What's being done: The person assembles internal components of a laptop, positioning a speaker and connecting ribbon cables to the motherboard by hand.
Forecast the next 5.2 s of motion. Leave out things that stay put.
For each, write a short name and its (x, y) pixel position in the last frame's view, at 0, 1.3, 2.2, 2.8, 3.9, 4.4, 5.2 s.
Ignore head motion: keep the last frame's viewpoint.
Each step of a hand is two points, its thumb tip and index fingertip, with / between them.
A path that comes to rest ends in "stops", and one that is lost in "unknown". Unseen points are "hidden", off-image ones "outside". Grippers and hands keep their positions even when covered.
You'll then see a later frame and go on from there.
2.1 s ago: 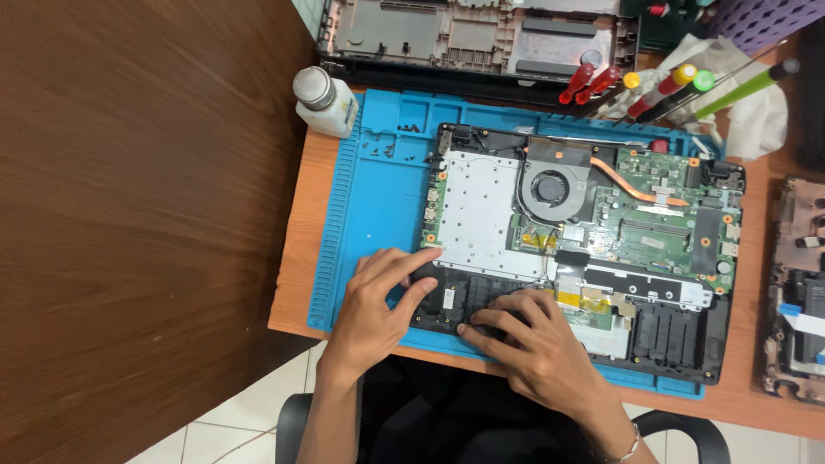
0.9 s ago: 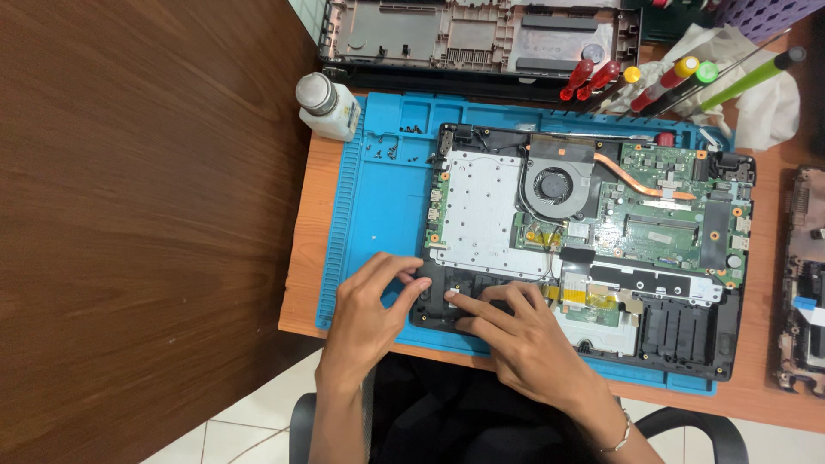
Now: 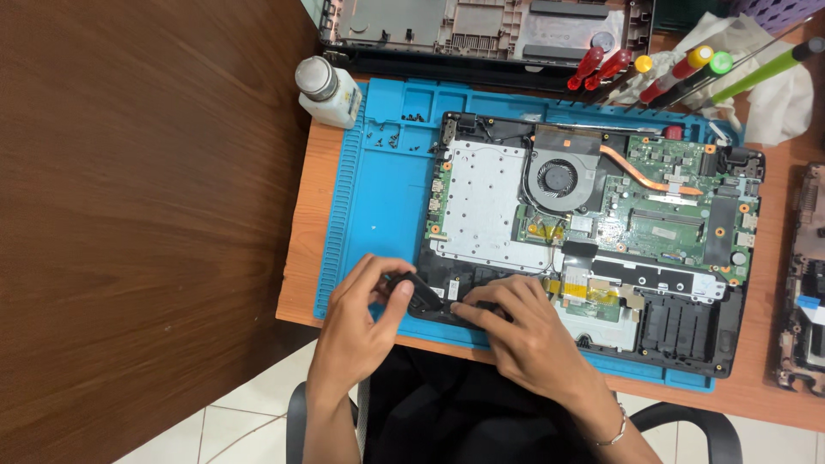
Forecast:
left hand: (410, 280)/(412, 267) (422, 256)/(420, 250) (438, 321)/(423, 266) (419, 301)/(423, 256) (431, 304)/(425, 261) (440, 307)/(438, 267) (443, 319)/(439, 267)
right hand: (487, 330)/(459, 307) (484, 335)/(453, 300) (484, 337)/(450, 304) (479, 340)/(448, 299) (504, 345)/(470, 310) (490, 353)/(470, 321) (490, 346)/(466, 316)

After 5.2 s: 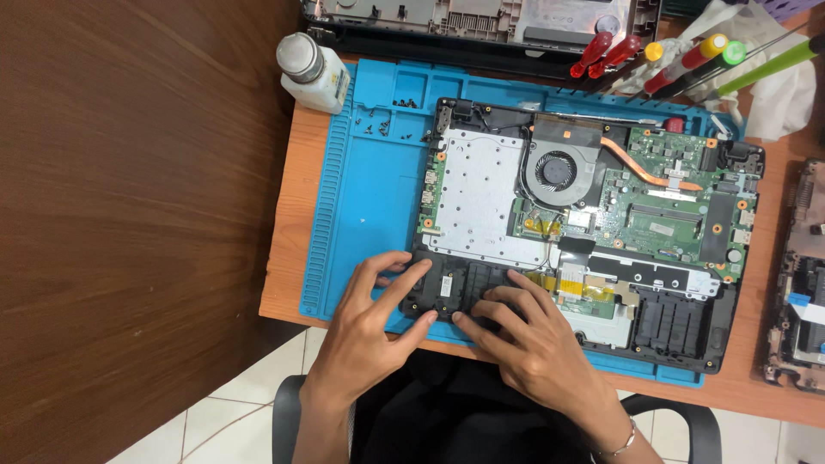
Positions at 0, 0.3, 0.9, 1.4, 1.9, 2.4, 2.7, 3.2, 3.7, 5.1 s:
left hand: (431, 317)/(428, 264) (429, 316)/(426, 263) (429, 316)/(424, 263) (432, 317)/(423, 260) (439, 316)/(418, 259) (439, 319)/(416, 254) (437, 321)/(416, 254) (420, 304)/(423, 258) (404, 282)/(408, 252) (550, 266)/(569, 237)
right hand: (478, 345)/(455, 315) (492, 343)/(454, 314) (486, 345)/(457, 320) (493, 348)/(458, 314) (497, 346)/(456, 313) (493, 348)/(457, 317) (493, 346)/(456, 314) (503, 349)/(456, 311) (501, 347)/(464, 321) (592, 281)/(593, 253)

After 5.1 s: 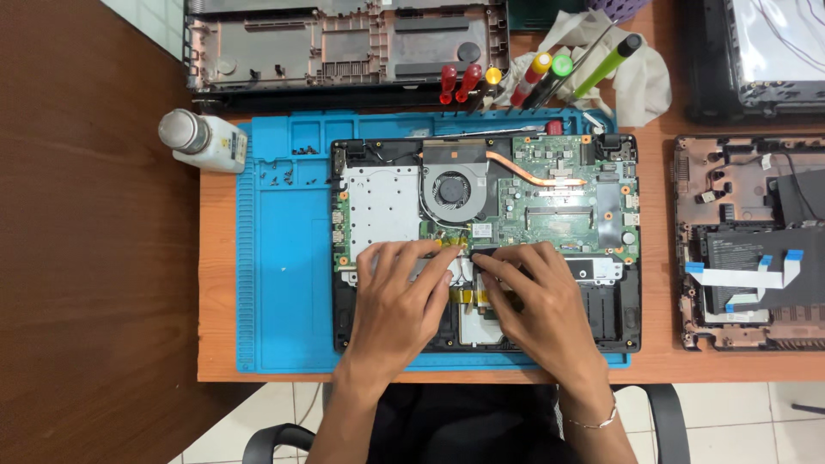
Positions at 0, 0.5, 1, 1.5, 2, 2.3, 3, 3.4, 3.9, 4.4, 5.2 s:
left hand: (446, 276)/(453, 246) (441, 280)/(457, 254) (440, 284)/(456, 256) (443, 282)/(457, 251) (443, 279)/(454, 245) (441, 283)/(453, 256) (443, 284)/(456, 249) (444, 282)/(455, 249) (452, 286)/(457, 250) (450, 285)/(459, 250) (399, 309)/(429, 294)
right hand: (487, 280)/(478, 255) (486, 280)/(471, 252) (483, 281)/(463, 250) (483, 281)/(467, 252) (483, 282)/(465, 255) (484, 283)/(464, 253) (485, 285)/(466, 248) (485, 289)/(464, 249) (484, 292)/(465, 247) (484, 287)/(465, 247) (483, 303)/(457, 272)

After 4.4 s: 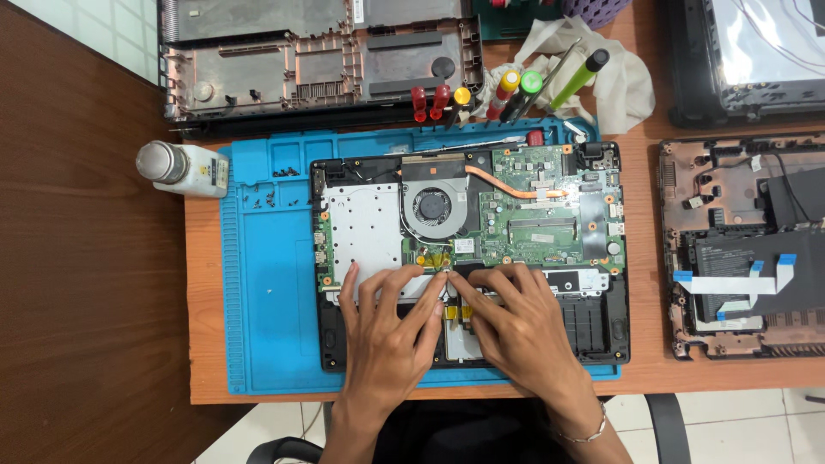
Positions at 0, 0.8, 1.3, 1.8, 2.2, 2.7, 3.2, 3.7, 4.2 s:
left hand: (438, 308)/(445, 272) (387, 333)/(417, 318) (408, 338)/(437, 312) (448, 352)/(458, 328) (465, 366)/(469, 329) (476, 368)/(470, 324) (478, 370)/(477, 327) (484, 342)/(483, 294) (504, 349)/(500, 294)
right hand: (473, 308)/(452, 268) (473, 323)/(445, 294) (486, 328)/(465, 301) (499, 332)/(494, 312) (507, 348)/(489, 320) (516, 368)/(485, 322) (521, 364)/(482, 324) (522, 358)/(489, 331) (530, 360)/(514, 341)

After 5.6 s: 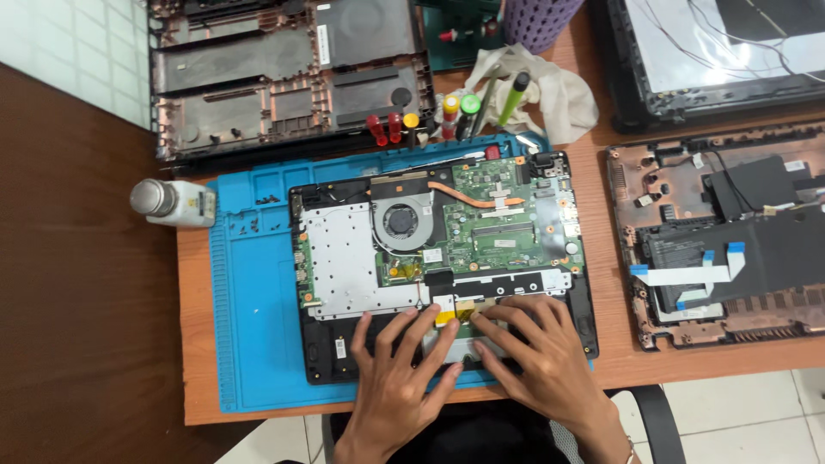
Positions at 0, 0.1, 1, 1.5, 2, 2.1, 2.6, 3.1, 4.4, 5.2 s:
wide white ribbon cable with blue ends: (692, 276) (692, 276) (692, 276) (692, 276) (692, 276) (692, 276) (692, 276) (711, 282) (496, 313) (406, 323)
left hand: (460, 369)/(455, 325) (458, 366)/(453, 325) (340, 327)/(332, 301) (356, 321)/(355, 292) (407, 303)/(400, 309) (439, 298)/(432, 300) (622, 322)/(625, 279) (668, 294)/(666, 270) (446, 315)/(443, 308) (365, 337)/(354, 334)
right hand: (480, 347)/(477, 317) (478, 344)/(475, 317) (491, 339)/(480, 313) (526, 306)/(525, 278) (565, 303)/(572, 277) (592, 302)/(603, 274) (756, 308)/(784, 263) (753, 292)/(774, 253) (547, 301)/(550, 272) (448, 327)/(443, 277)

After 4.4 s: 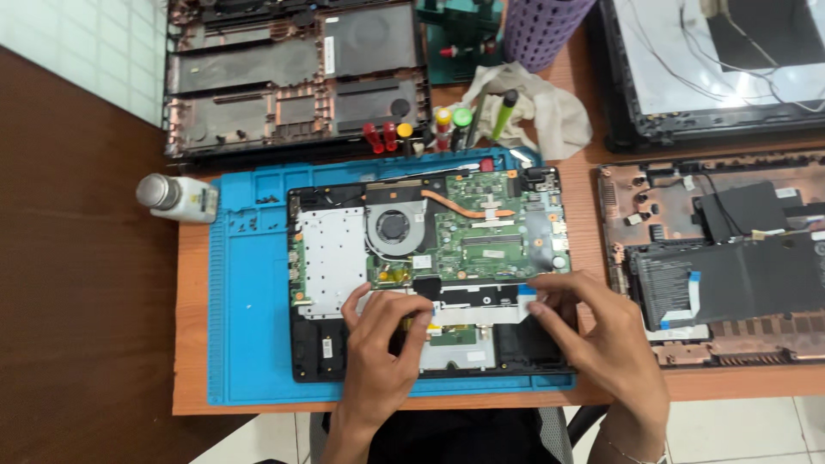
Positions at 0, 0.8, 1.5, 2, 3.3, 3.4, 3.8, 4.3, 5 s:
wide white ribbon cable with blue ends: (480, 316) (393, 321) (354, 310) stops
left hand: (430, 315)/(427, 308) (351, 332)/(340, 328) (324, 338)/(312, 313) (322, 329)/(310, 310) (315, 318)/(305, 307) stops
right hand: (530, 307)/(535, 279) (432, 327)/(430, 278) (387, 316)/(378, 271) (390, 317)/(387, 286) (393, 304)/(386, 287) stops

